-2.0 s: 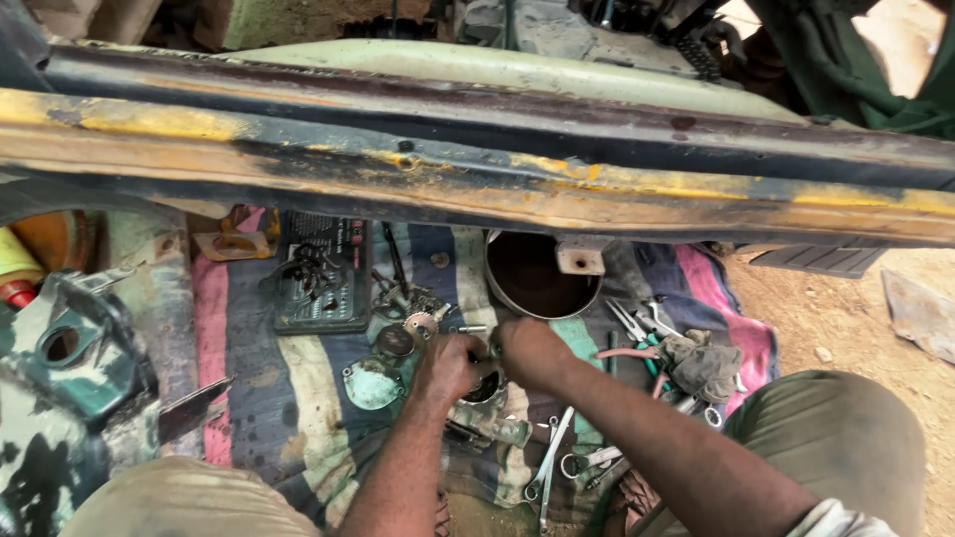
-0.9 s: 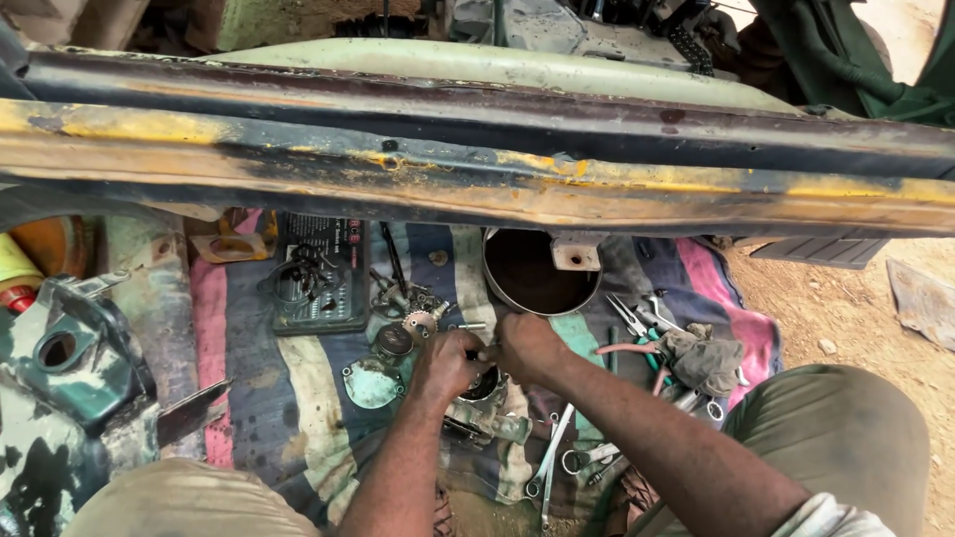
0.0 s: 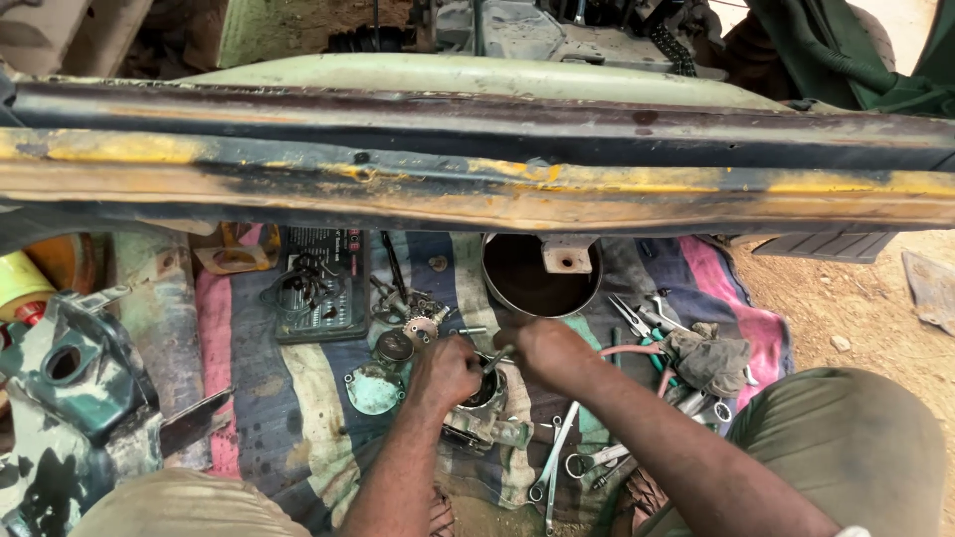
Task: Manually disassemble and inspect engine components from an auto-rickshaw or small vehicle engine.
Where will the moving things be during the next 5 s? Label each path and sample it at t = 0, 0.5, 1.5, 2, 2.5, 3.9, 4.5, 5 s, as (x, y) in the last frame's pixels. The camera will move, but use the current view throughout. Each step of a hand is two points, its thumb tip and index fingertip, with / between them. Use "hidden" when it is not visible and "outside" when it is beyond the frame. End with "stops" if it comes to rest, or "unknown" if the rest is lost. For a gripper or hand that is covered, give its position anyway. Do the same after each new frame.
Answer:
double-ended ring spanner: (498, 358) (564, 386) stops
left hand: (473, 374)/(476, 364) (460, 354)/(459, 363) (459, 360)/(446, 355) stops
right hand: (518, 355)/(498, 344) (582, 360)/(576, 348) (547, 354)/(556, 348) (547, 354)/(558, 357) (546, 356)/(555, 355) (545, 360)/(552, 357) stops

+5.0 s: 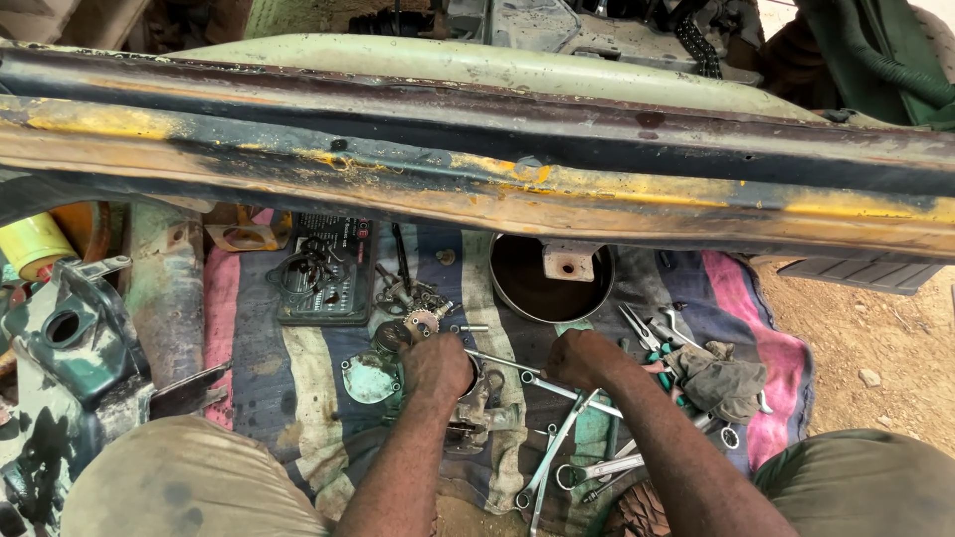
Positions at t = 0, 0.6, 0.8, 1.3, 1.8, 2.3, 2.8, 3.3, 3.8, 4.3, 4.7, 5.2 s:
grey cloth rag: (721, 383) (721, 383) (721, 383) (721, 383) (721, 383) (721, 383) (721, 383) (721, 383) (721, 383) (721, 383) (703, 365) (827, 368)
small metal rocker arm: hidden hidden hidden (424, 329) (426, 300) (450, 321) (424, 334) (443, 331) (436, 293) hidden hidden hidden
left hand: (457, 364)/(447, 361) (459, 364)/(451, 365) (458, 362)/(449, 361) (436, 323)/(427, 314) (436, 302)/(425, 296) (446, 329)/(436, 317) (383, 387)/(377, 364) (393, 385)/(393, 360) (387, 363)/(386, 338) (428, 363)/(424, 327) (428, 370)/(429, 358) (425, 367)/(428, 337)
right hand: (546, 373)/(554, 370) (542, 373)/(551, 368) (544, 374)/(549, 367) (548, 373)/(552, 362) (555, 377)/(557, 366) (462, 311)/(451, 310) (447, 333)/(424, 318) (455, 332)/(442, 318) (439, 280)/(437, 271) (602, 364)/(609, 358) (638, 387)/(651, 357) (761, 319)/(769, 317)

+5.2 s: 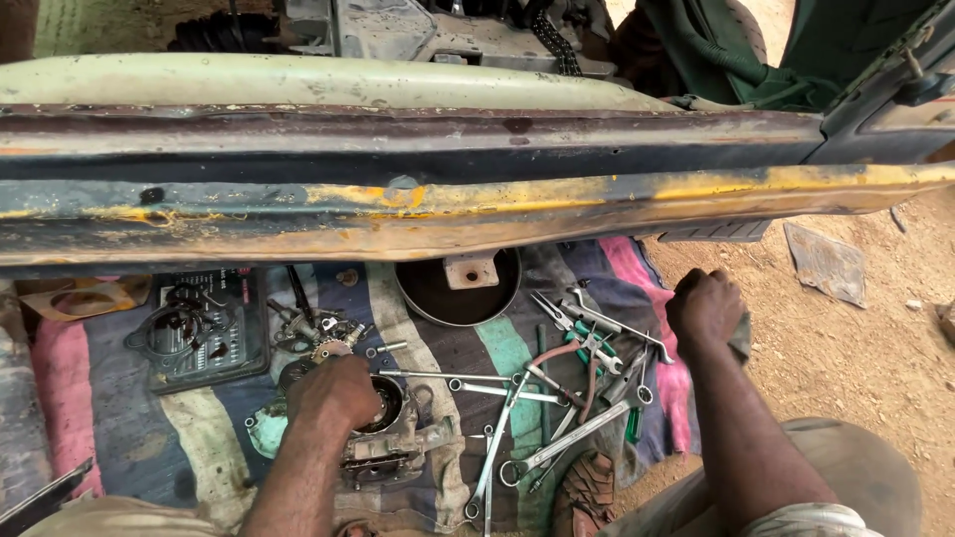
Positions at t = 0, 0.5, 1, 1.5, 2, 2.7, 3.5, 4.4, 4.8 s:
grey cloth rag: (734, 331) (663, 374) stops
round toothed cam sprocket: (331, 352) (331, 352) (331, 352) (331, 352) (331, 352) (323, 352) (357, 371) stops
left hand: (364, 405)/(362, 370) (337, 407)/(345, 365) (276, 430)/(274, 390) (192, 387)/(189, 352) (182, 370)/(172, 347) (183, 356)/(165, 333) (201, 359)/(179, 335) (208, 359)/(187, 339) (215, 358)/(193, 340)
right hand: (676, 295)/(682, 292) (569, 332)/(574, 321) (568, 336)/(576, 322) (397, 350)/(394, 345) (346, 324)/(360, 316) (339, 334)/(335, 326) (365, 346)/(368, 350) (331, 318)/(329, 321) (339, 304)/(333, 303)

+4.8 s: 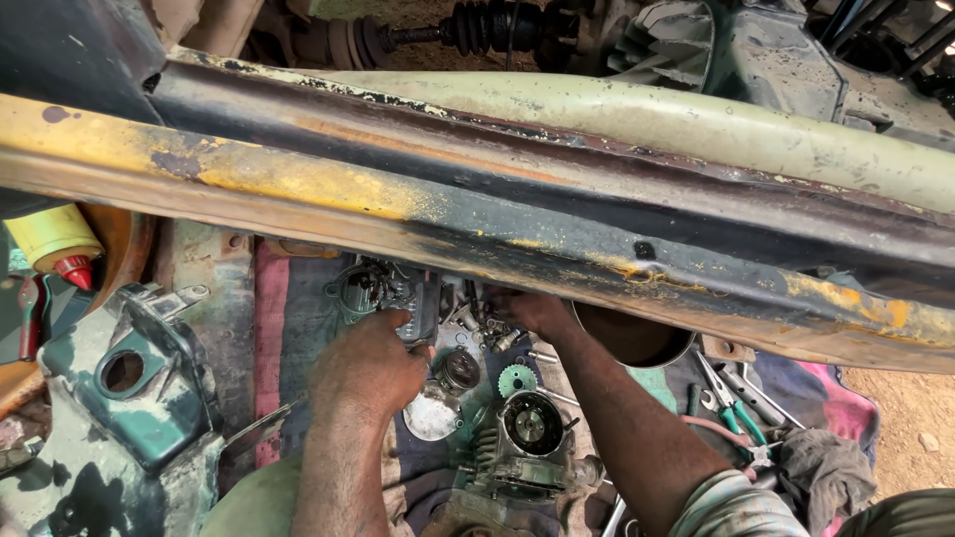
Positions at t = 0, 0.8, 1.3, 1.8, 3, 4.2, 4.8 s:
small dark bolt: hidden (502, 324) (526, 319) (549, 399) (542, 408) hidden (538, 405)
left hand: (429, 351)/(401, 321) (429, 352)/(402, 322) (452, 357)/(434, 321) (480, 406)/(483, 380) (485, 395)/(483, 373) (487, 395)/(486, 368) (486, 394)/(487, 361)
right hand: (495, 300)/(486, 295) (503, 337)/(501, 334) (532, 324)/(530, 314) (562, 409)/(553, 401) (553, 413)/(554, 407) (560, 410)/(526, 406) (561, 412)/(539, 401)

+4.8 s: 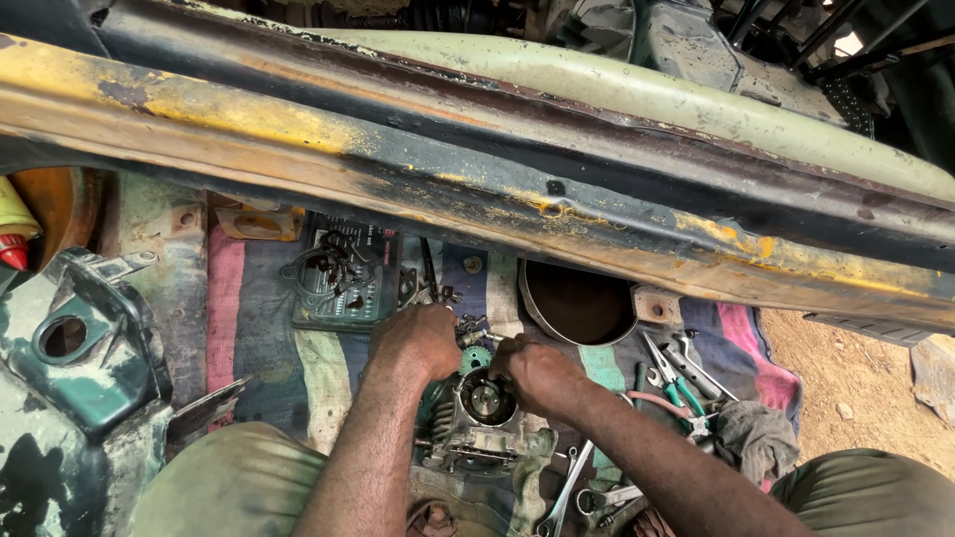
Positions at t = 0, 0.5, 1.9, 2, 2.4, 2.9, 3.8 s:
right hand: (512, 386)/(492, 376) (517, 378)/(523, 386) (496, 385)/(494, 376) (495, 386)/(487, 373) (511, 389)/(511, 382) (507, 387)/(504, 386) (500, 387)/(492, 375)

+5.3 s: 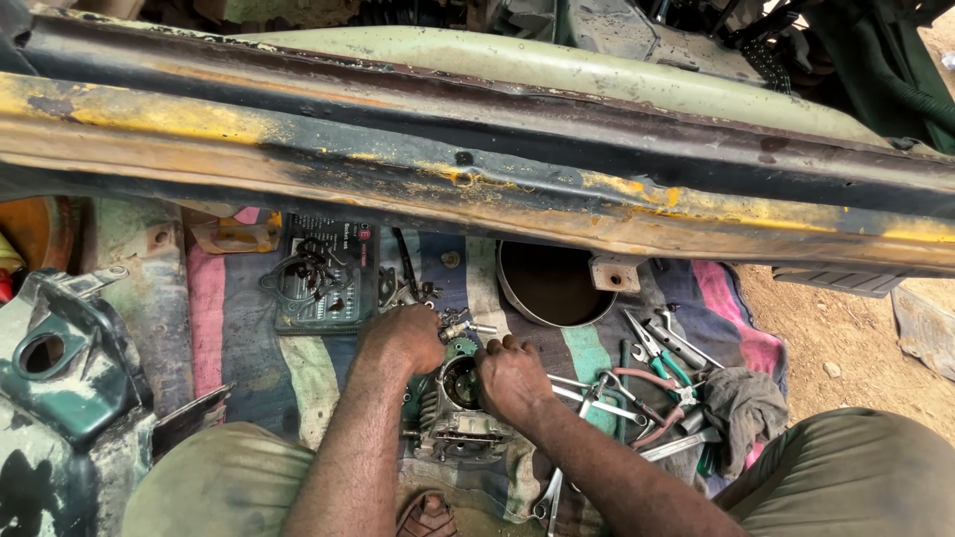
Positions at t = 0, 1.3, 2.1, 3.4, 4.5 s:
small dark bolt: hidden (485, 363) (464, 324) hidden hidden
left hand: (427, 360)/(429, 331) (439, 361)/(443, 329) (456, 343)/(454, 339) (403, 312)/(403, 283) (467, 341)/(455, 325)
right hand: (500, 375)/(496, 372) (499, 352)/(501, 352) (480, 318)/(467, 301) (449, 385)/(455, 392) (508, 385)/(504, 370)

